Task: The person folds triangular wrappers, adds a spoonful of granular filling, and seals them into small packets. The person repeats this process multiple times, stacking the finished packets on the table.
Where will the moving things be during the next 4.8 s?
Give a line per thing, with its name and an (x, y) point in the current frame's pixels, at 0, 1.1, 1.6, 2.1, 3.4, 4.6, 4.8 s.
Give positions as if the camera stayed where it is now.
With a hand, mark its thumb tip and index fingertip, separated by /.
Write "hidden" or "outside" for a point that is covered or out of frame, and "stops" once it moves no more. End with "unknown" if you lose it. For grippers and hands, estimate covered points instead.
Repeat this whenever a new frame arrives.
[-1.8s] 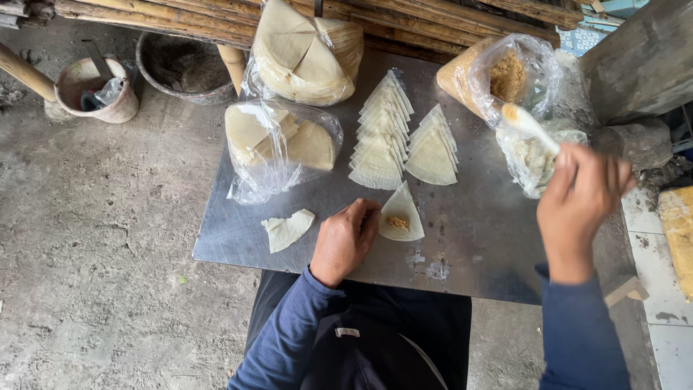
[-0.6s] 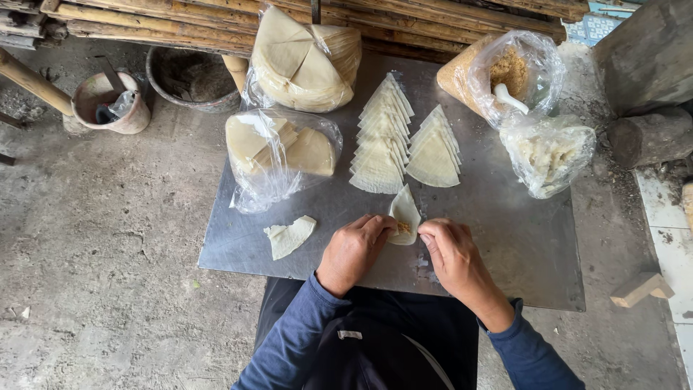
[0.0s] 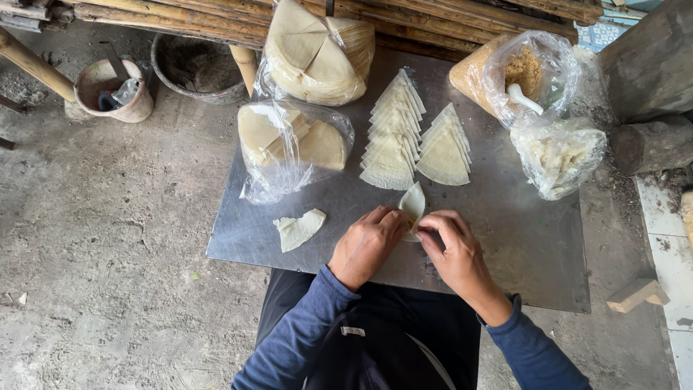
triangular pastry wrapper: (412, 214) (409, 209) (410, 210) (411, 204) (410, 200) (413, 191) (413, 192)
left hand: (404, 229)/(400, 218) (402, 234)/(402, 221) (397, 242)/(403, 220) (403, 210)/(404, 205) (403, 208)/(399, 197) (408, 200)/(404, 191) (408, 196)/(403, 191)
right hand: (420, 234)/(423, 222) (415, 239)/(412, 228) (414, 236)/(411, 224) (417, 215)/(416, 210) (411, 217)/(415, 212) (414, 202)/(415, 197) (415, 206)/(417, 202)

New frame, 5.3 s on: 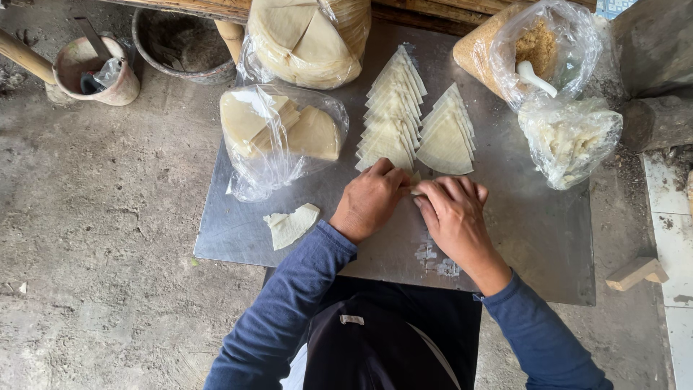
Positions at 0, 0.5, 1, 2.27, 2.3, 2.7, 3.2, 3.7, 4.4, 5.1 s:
triangular pastry wrapper: (413, 188) (412, 214) (410, 195) (398, 304) (394, 329) hidden hidden hidden hidden hidden
triangular pastry wrapper: (386, 149) (386, 149) (386, 149) (386, 149) (386, 149) (386, 149) (386, 149) (384, 139) (466, 111) (420, 216)
left hand: (407, 190)/(403, 182) (403, 220)/(400, 213) (392, 196)/(397, 177) (377, 190)/(380, 169) (376, 189)/(378, 169) (370, 183)/(368, 166) (371, 175)/(362, 167) (371, 163)/(367, 158) (376, 165)/(376, 156) (396, 218)/(391, 211)
right hand: (419, 202)/(418, 192) (413, 236)/(415, 214) (401, 215)/(421, 170) (412, 310)/(409, 300) (409, 338)/(405, 327) (399, 264)/(398, 254) (421, 351)/(406, 327) (384, 177)/(385, 153) (473, 118)/(472, 112) (478, 183)/(489, 161)

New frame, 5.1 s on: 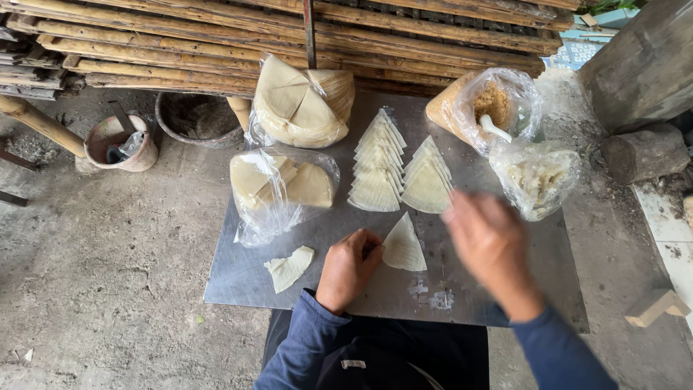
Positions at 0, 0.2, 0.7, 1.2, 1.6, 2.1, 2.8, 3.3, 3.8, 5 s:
white plastic spoon: (494, 129) (494, 129) (501, 122) (496, 121) (495, 121) (490, 122) (517, 121) (425, 239) (413, 242) (412, 242)
right hand: (448, 212)/(456, 193) (501, 142)/(506, 121) (517, 130)/(516, 121) (505, 129)/(510, 122) (511, 118)/(511, 114) (498, 128)/(498, 123) (531, 136)/(536, 128) (453, 249)/(450, 240) (441, 251)/(438, 244) (439, 255)/(439, 251)

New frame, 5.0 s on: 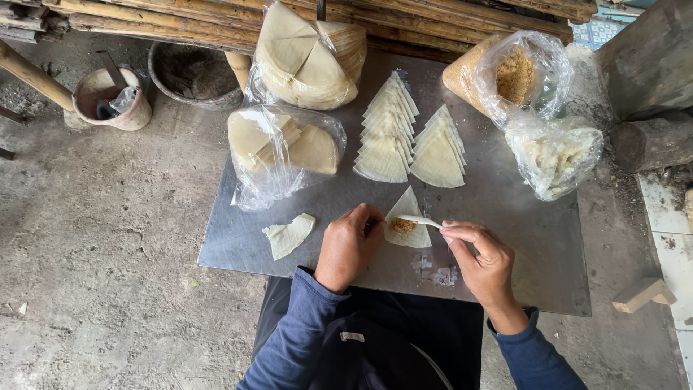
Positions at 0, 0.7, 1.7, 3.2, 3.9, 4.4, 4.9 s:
white plastic spoon: (419, 220) (420, 219) (512, 101) stops
triangular pastry wrapper: (407, 223) (407, 223) (404, 224) (404, 215) (404, 211) stops
left hand: (381, 225)/(378, 218) (380, 224)/(378, 218) (380, 221)/(379, 213) (395, 235)/(397, 224) (394, 236)/(399, 219) (400, 226)/(400, 214) (398, 211)/(393, 203)
right hand: (446, 235)/(448, 230) (448, 234)/(448, 229) (455, 214)/(458, 196) (413, 243)/(408, 232) (406, 245)/(407, 231) (413, 224)/(410, 214) (414, 216)/(416, 209)

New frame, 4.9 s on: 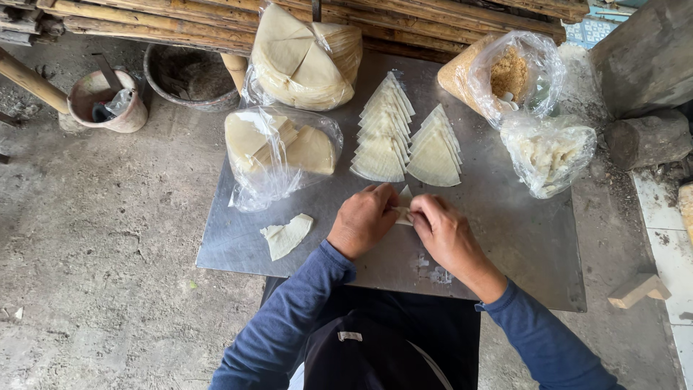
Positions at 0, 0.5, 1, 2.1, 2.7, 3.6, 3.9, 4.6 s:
left hand: (396, 210)/(391, 202) (397, 228)/(400, 211) (398, 222)/(394, 215) (397, 218)/(392, 211) (395, 212)/(394, 207) (397, 199)/(394, 194) (397, 204)/(392, 196) (398, 216)/(394, 206)
right hand: (411, 215)/(414, 208) (407, 224)/(407, 216) (406, 230)/(410, 220) (404, 225)/(408, 212) (404, 221)/(407, 212) (409, 208)/(408, 197) (409, 208)/(409, 199) (410, 217)/(408, 210)

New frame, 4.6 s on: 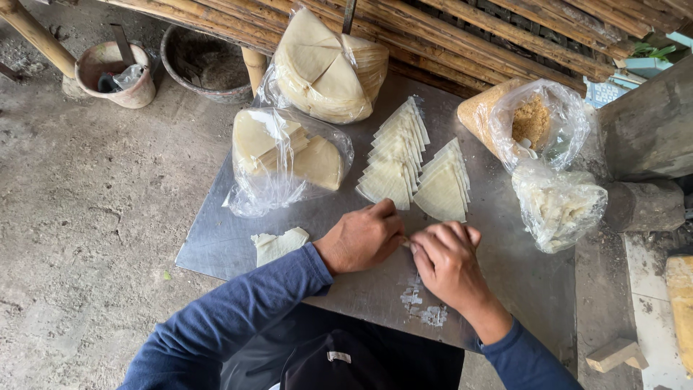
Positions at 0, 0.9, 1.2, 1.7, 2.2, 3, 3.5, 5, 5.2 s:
white plastic spoon: (525, 145) (525, 145) (525, 145) (525, 145) (525, 145) (525, 145) (525, 145) (539, 136) (540, 136)
triangular pastry wrapper: (406, 241) (416, 235) (422, 259) hidden hidden hidden hidden hidden hidden
triangular pastry wrapper: (386, 185) (386, 185) (386, 185) (386, 185) (386, 185) (435, 140) (411, 215) (413, 231) (410, 232)
left hand: (400, 242)/(399, 231) (404, 238)/(406, 225) (381, 185)/(383, 177) (363, 184)/(357, 174) (371, 174)/(360, 168) (377, 188)/(376, 182) (389, 204)/(387, 193) (394, 233)/(392, 220) (392, 228)/(392, 217)
right hand: (413, 244)/(412, 237) (412, 241)/(418, 228) (431, 268)/(435, 259) (375, 299)/(380, 288) (362, 313)/(363, 288) (448, 126)/(451, 122) (409, 248)/(404, 228) (555, 156)/(561, 145) (558, 153)/(563, 143)

